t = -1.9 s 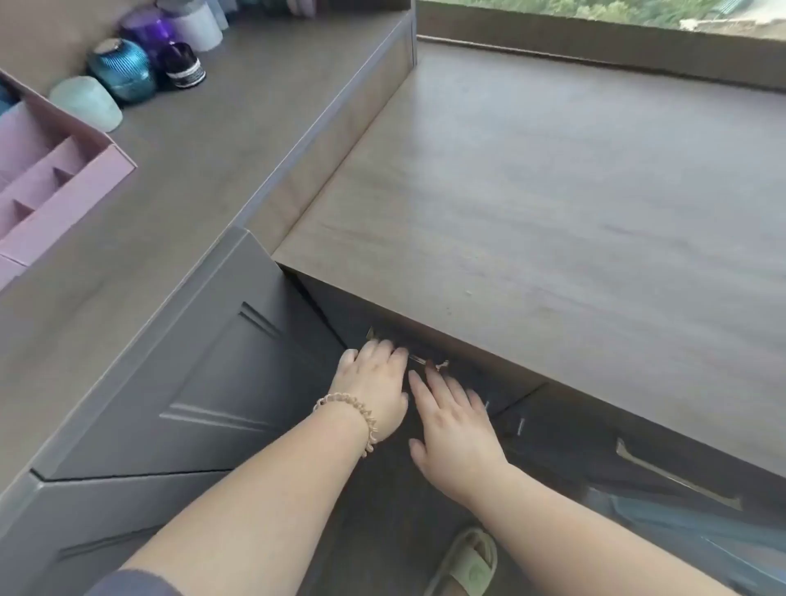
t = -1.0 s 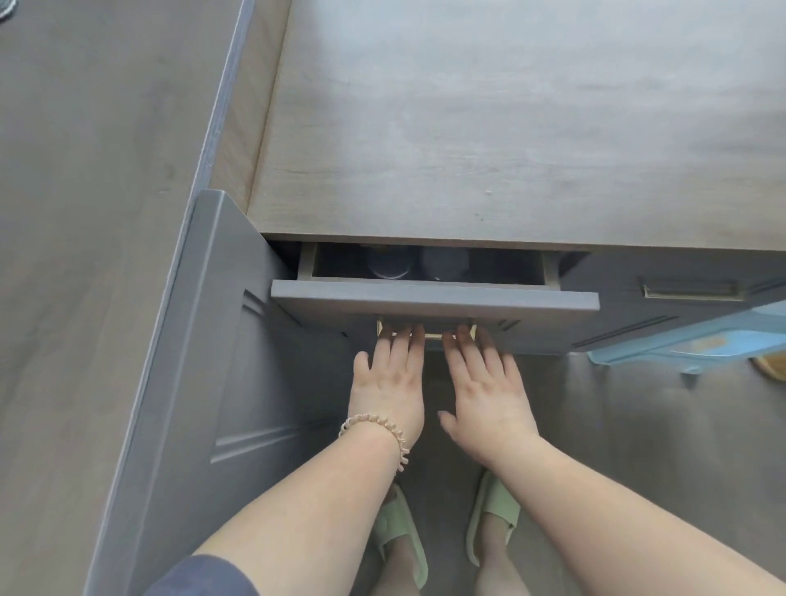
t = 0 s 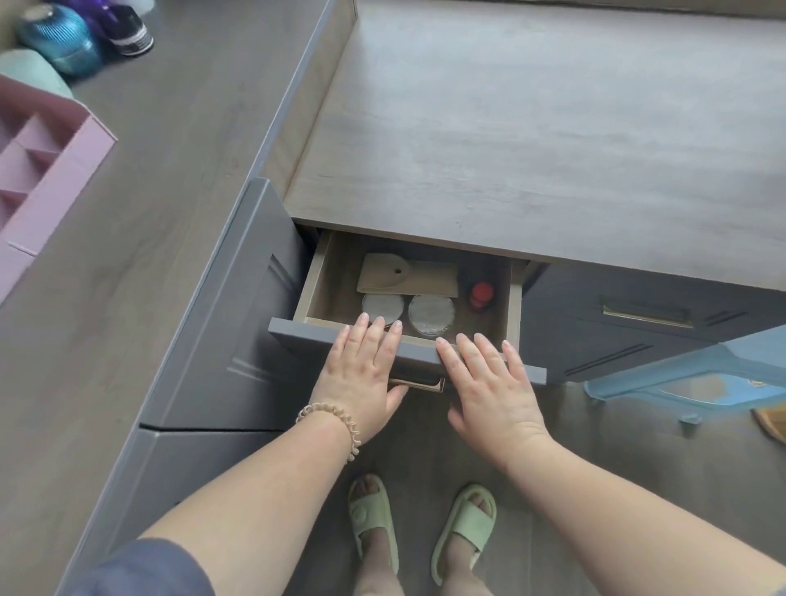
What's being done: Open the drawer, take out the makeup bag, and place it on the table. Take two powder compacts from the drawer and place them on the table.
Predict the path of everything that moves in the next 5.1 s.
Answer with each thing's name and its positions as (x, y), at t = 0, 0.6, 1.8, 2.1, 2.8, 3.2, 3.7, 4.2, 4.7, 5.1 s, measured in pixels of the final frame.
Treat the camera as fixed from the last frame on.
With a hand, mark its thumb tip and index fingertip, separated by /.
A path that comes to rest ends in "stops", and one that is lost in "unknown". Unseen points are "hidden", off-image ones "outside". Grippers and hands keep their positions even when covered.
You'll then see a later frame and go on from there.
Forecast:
gray wooden drawer: (409, 313) (404, 329) (405, 341) stops
beige makeup bag: (408, 276) (408, 276) (406, 261) (553, 202) outside outside outside stops
left hand: (410, 375)/(398, 313) (424, 423)/(390, 357) (387, 251)/(388, 253) (518, 150)/(522, 153) outside outside outside outside (408, 323)/(384, 285) (389, 359)/(383, 301)
right hand: (455, 413)/(448, 345) (441, 431)/(438, 377) (434, 316)/(427, 267) (572, 242)/(589, 177) outside outside outside outside (493, 341)/(460, 310) (431, 351)/(404, 314)

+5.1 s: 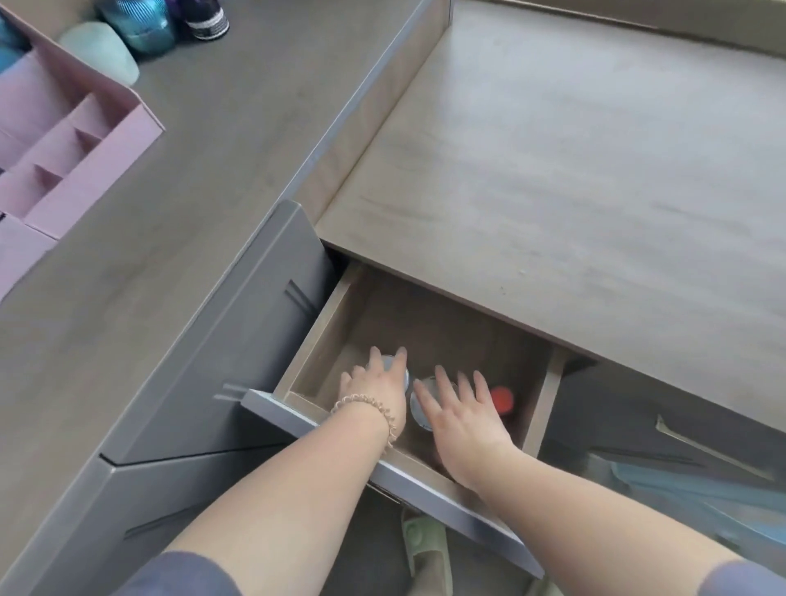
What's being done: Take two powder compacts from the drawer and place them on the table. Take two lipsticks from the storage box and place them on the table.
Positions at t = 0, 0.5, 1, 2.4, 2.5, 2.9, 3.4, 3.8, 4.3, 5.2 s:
plain silver powder compact: (391, 374) (387, 375) (423, 360) outside outside outside outside hidden hidden hidden
patterned silver powder compact: (429, 403) (429, 399) (468, 381) outside outside outside outside hidden hidden hidden
left hand: (390, 413)/(400, 346) (391, 383)/(398, 366) (435, 387)/(451, 330) outside outside outside outside outside/(277, 500) outside outside
right hand: (436, 420)/(418, 370) (427, 409)/(413, 372) (479, 438)/(456, 364) outside outside outside outside (444, 581)/(410, 463) (102, 479)/(14, 387) (26, 307)/outside

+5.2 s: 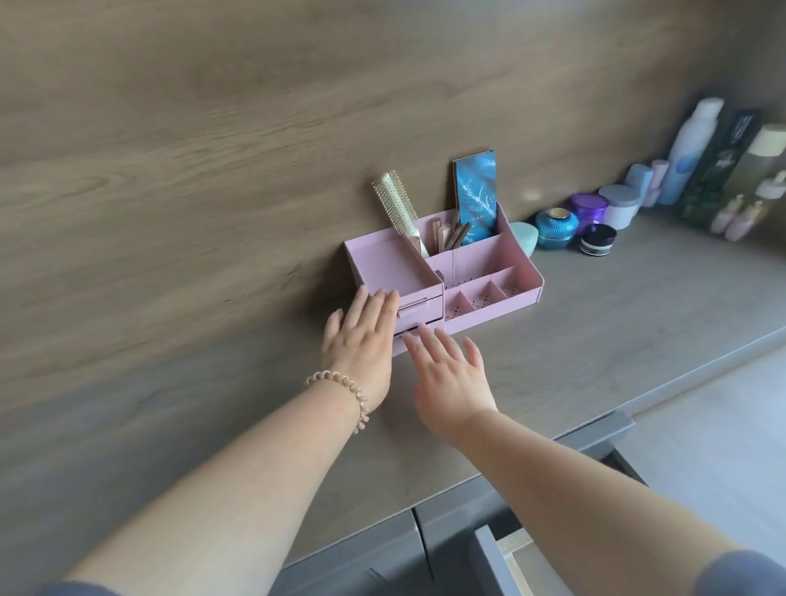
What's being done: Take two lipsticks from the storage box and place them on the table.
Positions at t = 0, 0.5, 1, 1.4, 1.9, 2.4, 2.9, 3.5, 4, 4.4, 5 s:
small pink organizer drawer: (411, 338) (418, 339) (418, 348) (424, 353) (426, 367) (434, 376) stops
slim pink lipstick: hidden hidden hidden (389, 362) (389, 362) (389, 362) (410, 349) (431, 337) outside hidden hidden
black lipstick with red bullet: hidden hidden hidden (409, 356) (409, 356) (409, 356) (422, 355) (446, 326) outside hidden hidden
left hand: (377, 338)/(391, 281) (370, 345)/(388, 282) (372, 342)/(387, 282) (367, 342)/(388, 284) (366, 345)/(388, 283) (423, 384)/(410, 346) (410, 384)/(412, 365) (439, 373)/(429, 310) (740, 455)/outside outside unknown
right hand: (425, 378)/(410, 326) (424, 369)/(410, 342) (428, 364)/(414, 347) (452, 405)/(423, 362) (471, 391)/(432, 366) (449, 374)/(445, 344) (451, 386)/(429, 344) (439, 361)/(442, 309) (748, 456)/outside unknown

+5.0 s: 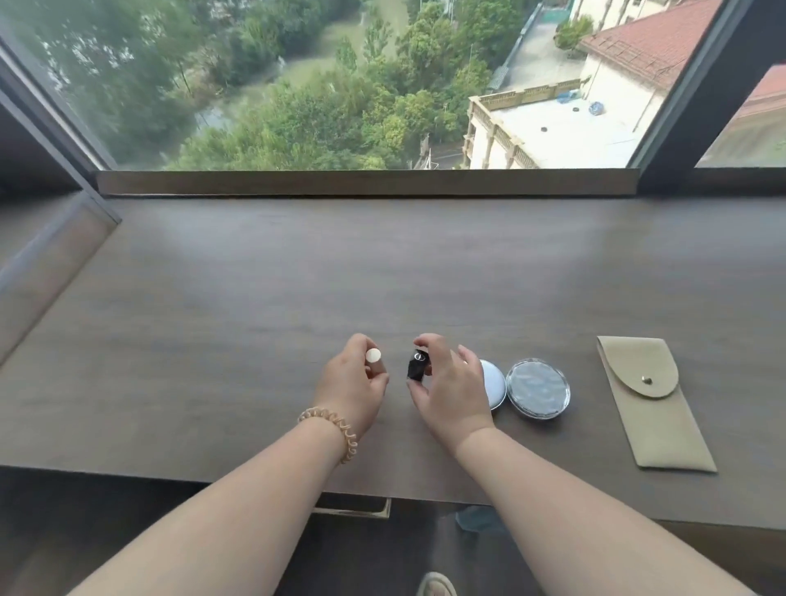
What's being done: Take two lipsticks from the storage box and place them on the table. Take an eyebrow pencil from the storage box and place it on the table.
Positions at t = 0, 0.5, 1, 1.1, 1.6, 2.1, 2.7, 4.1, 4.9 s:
slim pink lipstick: (375, 362) (397, 375) stops
left hand: (385, 376)/(377, 362) (400, 383)/(397, 367) (359, 387)/(349, 338) (315, 374)/(298, 327) outside outside outside outside outside
right hand: (411, 381)/(416, 344) (421, 395)/(412, 353) (378, 369)/(382, 315) (327, 356)/(327, 297) outside outside outside outside outside

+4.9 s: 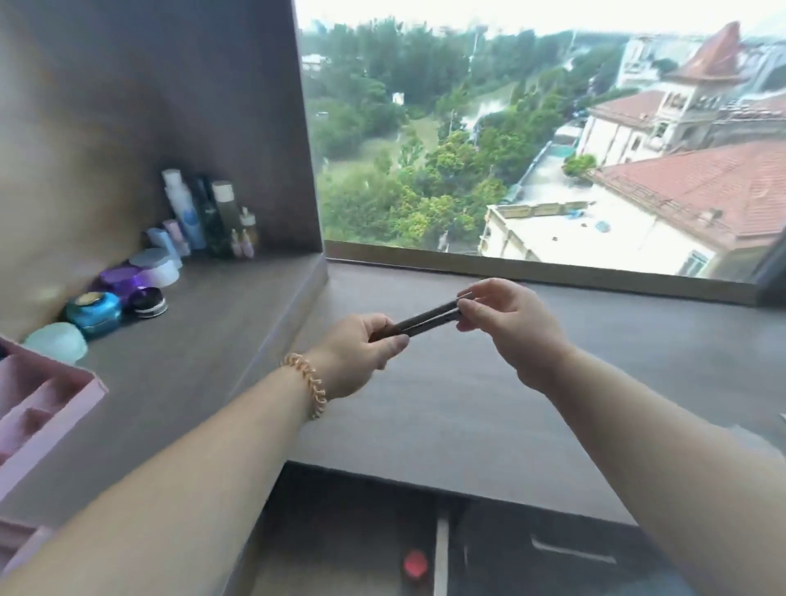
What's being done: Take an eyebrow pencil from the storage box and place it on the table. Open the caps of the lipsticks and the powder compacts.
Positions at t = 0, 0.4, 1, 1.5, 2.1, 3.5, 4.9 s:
black lipstick with red bullet: hidden (661, 439) (661, 439) (661, 439) (661, 439) (665, 439) (772, 385)
dark brown eyebrow pencil: (420, 320) (692, 460) outside outside outside outside outside
dark brown eyebrow pencil: (425, 326) (719, 475) outside outside outside outside outside
left hand: (404, 339)/(398, 350) (673, 458)/(657, 464) outside outside outside (726, 427)/(730, 417) outside
right hand: (458, 306)/(457, 303) (753, 485)/(757, 491) outside outside outside (751, 442)/(733, 423) outside

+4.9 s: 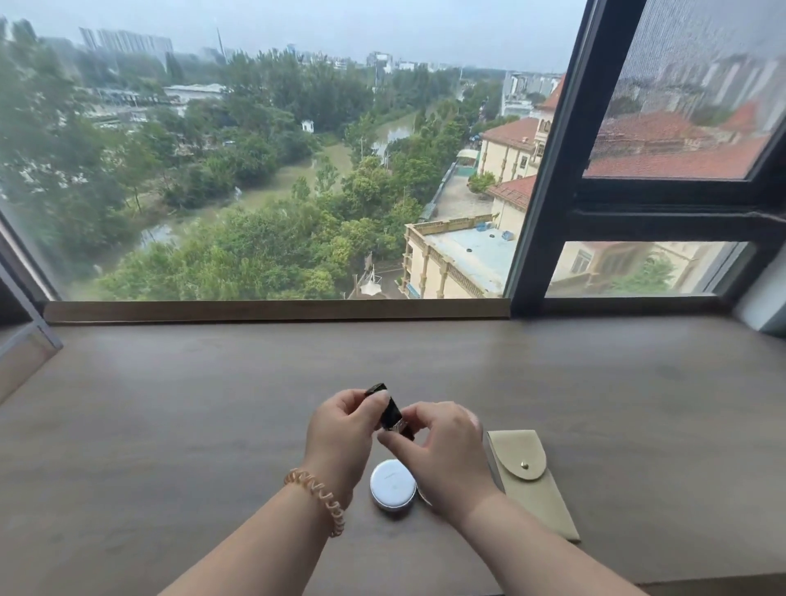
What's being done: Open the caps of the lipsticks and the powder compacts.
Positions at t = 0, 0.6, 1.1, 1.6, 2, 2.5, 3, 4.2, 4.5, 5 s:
slim pink lipstick: (323, 482) (323, 482) (323, 482) (323, 482) (323, 482) (323, 482) (323, 482) (323, 482) (324, 480) (319, 416)
black lipstick with red bullet: (393, 418) (467, 466) (413, 406) (403, 421) (381, 441) (350, 476) (362, 480) (346, 494) stops
black square lipstick cap: (382, 402) (256, 323) (377, 416) (369, 423) (349, 446) (319, 481) (308, 503) (324, 501) (327, 509) (327, 509)
left hand: (384, 392)/(388, 404) (264, 298)/(269, 315) (410, 408)/(408, 412) (407, 414)/(401, 412) (387, 436)/(380, 433) (356, 470)/(350, 468) (322, 506)/(328, 497) (331, 503)/(309, 480) (326, 468)/(318, 456) (328, 403)/(323, 394)
right hand: (380, 427)/(391, 421) (456, 479)/(463, 480) (400, 423)/(406, 419) (387, 439)/(405, 423) (361, 462)/(380, 421) (338, 490)/(354, 440) (347, 500)/(361, 443) (339, 511)/(353, 431) (347, 490)/(364, 432) (321, 433)/(326, 404)

